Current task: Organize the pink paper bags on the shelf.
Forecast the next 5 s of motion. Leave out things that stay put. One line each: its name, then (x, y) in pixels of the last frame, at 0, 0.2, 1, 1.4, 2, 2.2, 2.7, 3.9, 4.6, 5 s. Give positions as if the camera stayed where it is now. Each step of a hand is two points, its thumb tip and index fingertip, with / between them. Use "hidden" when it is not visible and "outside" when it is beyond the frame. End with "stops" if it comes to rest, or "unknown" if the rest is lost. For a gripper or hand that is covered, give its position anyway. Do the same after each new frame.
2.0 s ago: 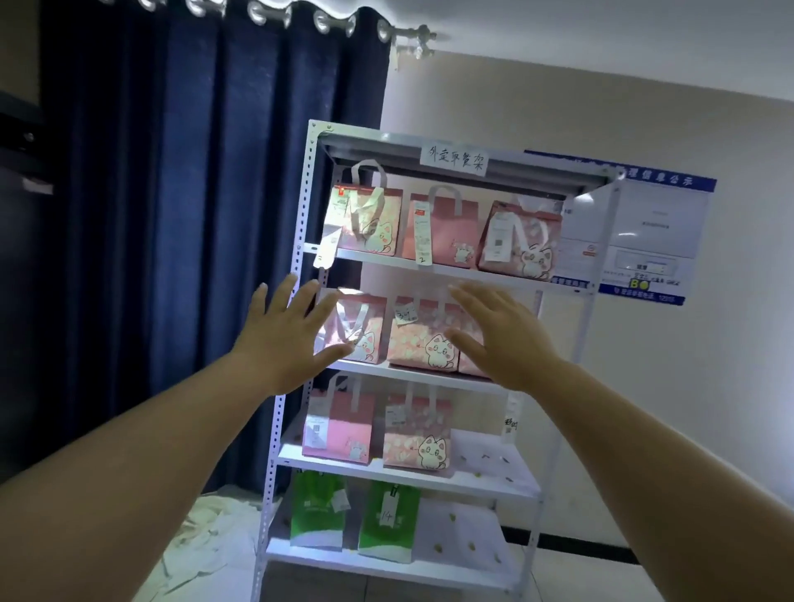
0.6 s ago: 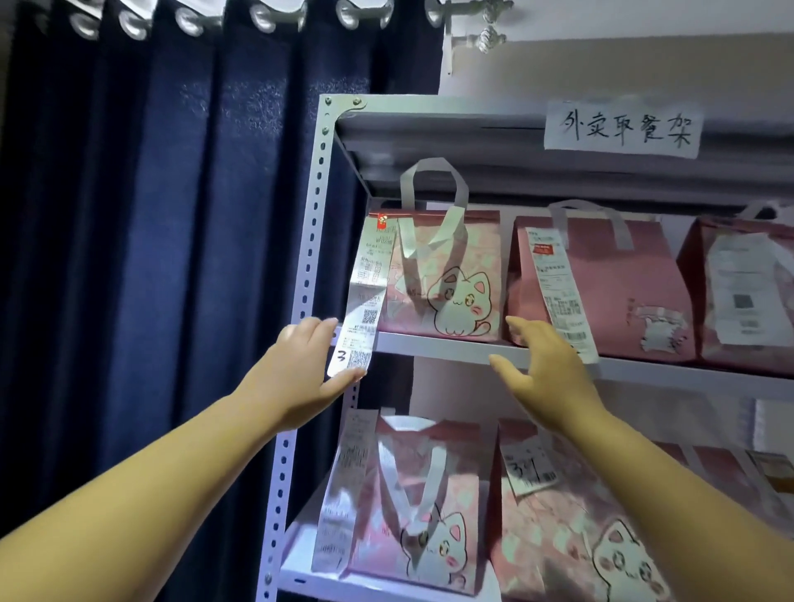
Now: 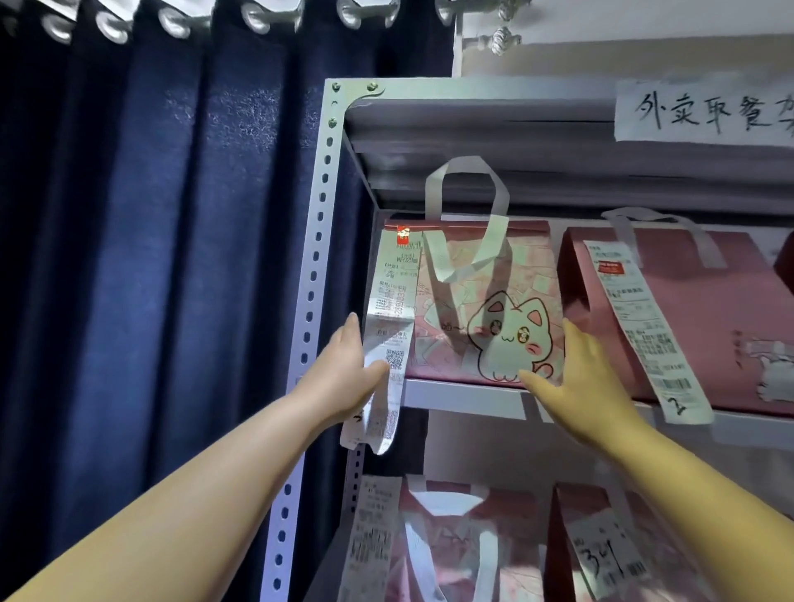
pink cat bag with long receipt marked 3: (478, 304) (473, 302) (459, 301) stops
left hand: (383, 357)/(356, 308) (383, 355)/(385, 317) (395, 336)/(384, 293) (484, 367)/(480, 345) (638, 364)/(604, 312) (642, 367)/(618, 324) (638, 370)/(609, 325) outside outside outside
right hand: (520, 371)/(552, 315) (522, 368)/(548, 321) (541, 347)/(560, 322) (607, 386)/(615, 367) (777, 363)/outside (766, 366)/(788, 337) (774, 367)/(790, 345) outside outside outside

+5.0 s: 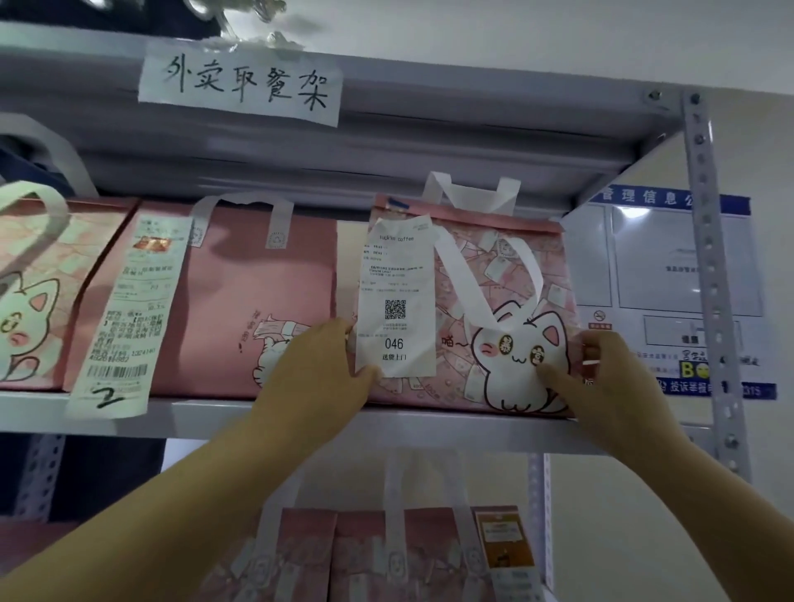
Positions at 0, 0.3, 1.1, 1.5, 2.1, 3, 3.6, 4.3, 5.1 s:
pink cat bag with receipt 046: (469, 308) (463, 307) (529, 325) stops
pink cat bag with drooping white handles: (75, 588) (75, 588) (75, 588) (75, 588) (75, 588) outside outside stops
pink cat bag with label marked 39: (279, 559) (279, 559) (279, 559) (279, 559) (279, 559) (279, 559) (279, 559) (279, 559) outside
left hand: (377, 363)/(367, 336) (368, 361)/(350, 336) (48, 503)/(71, 430) outside outside outside outside outside outside
right hand: (536, 365)/(568, 345) (531, 365)/(557, 342) (337, 459)/(369, 436) outside outside outside outside outside outside

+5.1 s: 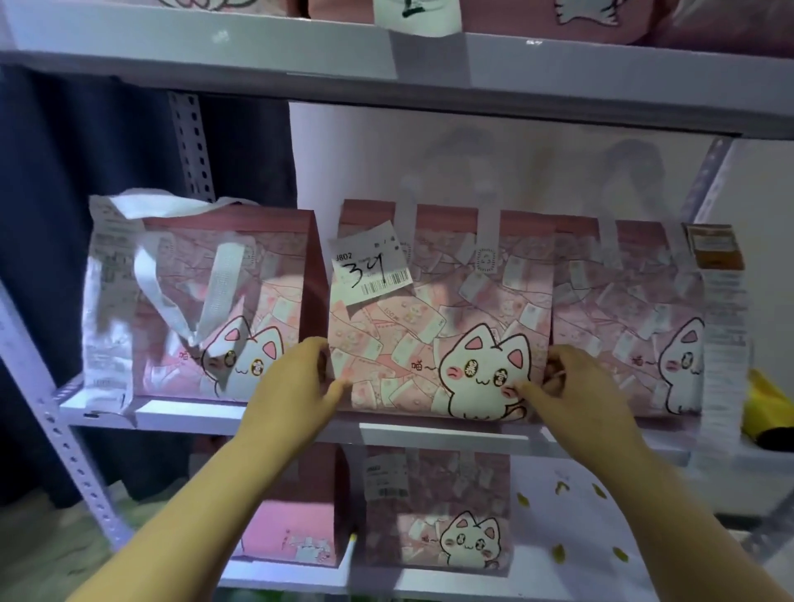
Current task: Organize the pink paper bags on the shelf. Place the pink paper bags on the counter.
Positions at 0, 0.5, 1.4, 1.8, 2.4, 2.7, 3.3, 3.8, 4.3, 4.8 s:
pink cat bag with label marked 39: (440, 310) (437, 311) (413, 305) (413, 305) (413, 305) (413, 305) (413, 305) (413, 305) (413, 305) hidden
pink cat bag with orange-topped long receipt: (633, 317) (633, 317) (633, 317) (633, 317) (628, 316) (632, 316) (666, 316) (762, 376) outside hidden
left hand: (349, 376)/(335, 352) (342, 370)/(318, 334) (536, 411)/(524, 386) (599, 389)/(563, 342) (583, 388)/(572, 388) (586, 390)/(565, 381) (608, 394)/(584, 366) (668, 465)/(645, 421) outside unknown
right hand: (516, 381)/(533, 363) (519, 373)/(527, 352) (725, 452)/(740, 443) (747, 406)/(771, 372) (736, 388)/(720, 369) (737, 393)/(724, 377) (776, 392)/outside outside unknown

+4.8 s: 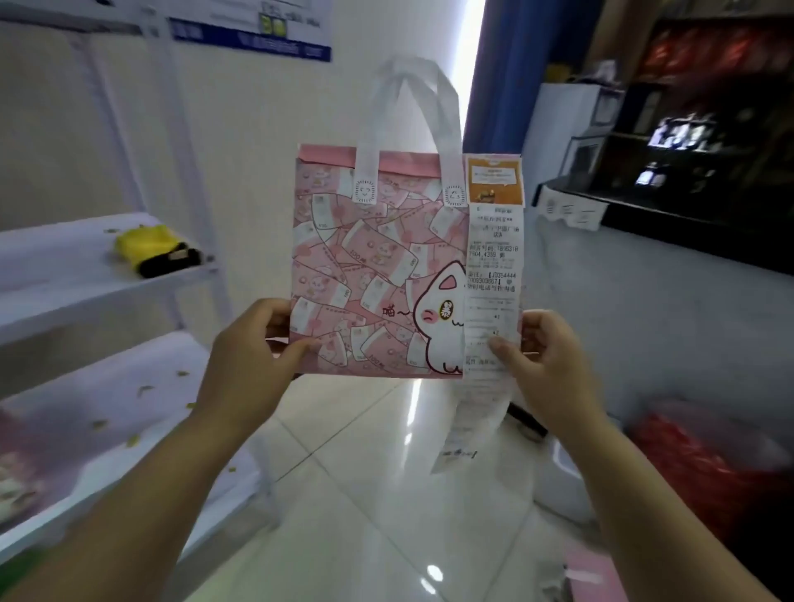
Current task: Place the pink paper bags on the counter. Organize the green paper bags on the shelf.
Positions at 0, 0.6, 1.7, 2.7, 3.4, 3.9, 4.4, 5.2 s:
pink cat bag with orange-topped long receipt: (403, 264) (599, 215) (612, 144) (600, 147) (600, 145) (600, 145) hidden hidden
left hand: (317, 340)/(308, 316) (535, 258)/(531, 240) (569, 168)/(565, 159) (564, 172)/(559, 163) (549, 176)/(546, 169) (465, 220)/(458, 213) (334, 311)/(322, 308) outside
right hand: (490, 338)/(505, 329) (654, 271)/(666, 265) (635, 177)/(645, 171) (619, 175)/(630, 168) (595, 169)/(597, 167) (505, 205)/(505, 204) (382, 271)/(376, 266) (79, 388)/(69, 386)

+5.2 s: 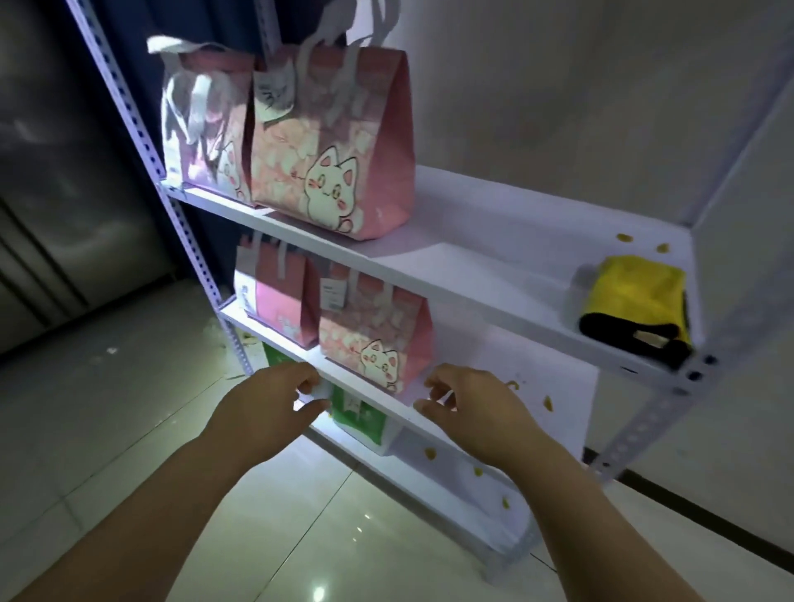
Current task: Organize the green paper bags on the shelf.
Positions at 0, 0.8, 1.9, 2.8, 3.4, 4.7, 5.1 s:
pink cat bag with label J8022: (372, 333) (372, 333) (372, 333) (372, 333) (372, 333) (432, 333) (450, 334)
left hand: (326, 399)/(320, 386) (167, 342)/(171, 332) (231, 307)/(231, 295) (231, 300)/(239, 291) (243, 334)/(251, 327) (322, 343)/(327, 330) (300, 358)/(306, 340)
right hand: (413, 397)/(420, 381) (239, 359)/(253, 359) (283, 326)/(308, 324) (279, 326)/(295, 317) (289, 351)/(299, 350) (382, 374)/(398, 365) (361, 387)/(384, 377)

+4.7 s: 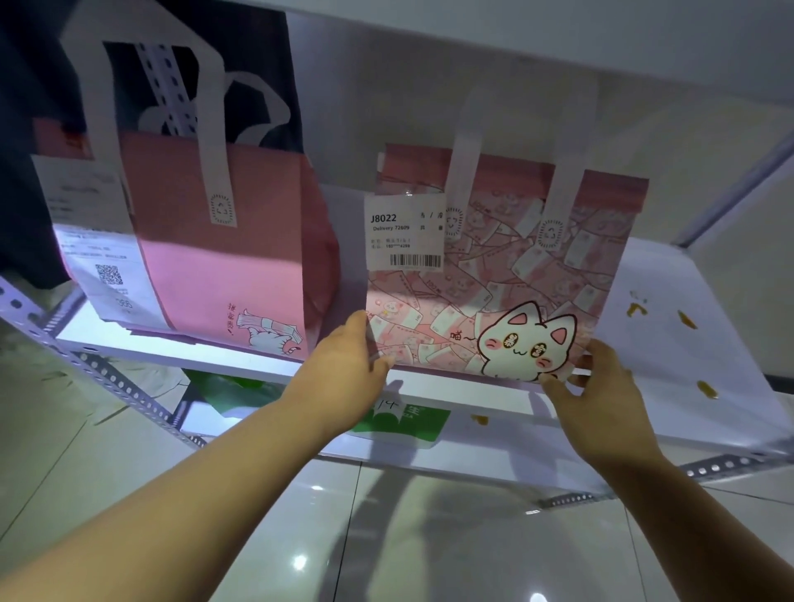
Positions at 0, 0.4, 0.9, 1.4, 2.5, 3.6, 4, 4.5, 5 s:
green pizza bag with barcode label: (233, 391) (233, 391) (233, 391) (233, 391) (245, 375) (254, 397) stops
green pizza bag marked 14: (403, 418) (403, 418) (403, 418) (403, 418) (403, 418) (392, 407) stops
left hand: (391, 348)/(380, 316) (372, 399)/(355, 352) (224, 517)/(225, 482) (208, 461)/(202, 444) (227, 420)/(213, 403) (347, 428)/(339, 413) (347, 415)/(343, 411) (350, 431)/(342, 417) (350, 475)/(349, 457)
right hand: (540, 369)/(560, 343) (531, 412)/(562, 377) (357, 519)/(374, 489) (301, 459)/(313, 441) (294, 422)/(307, 411) (428, 445)/(448, 434) (434, 435)/(442, 422) (430, 446)/(439, 439) (429, 491)/(435, 491)

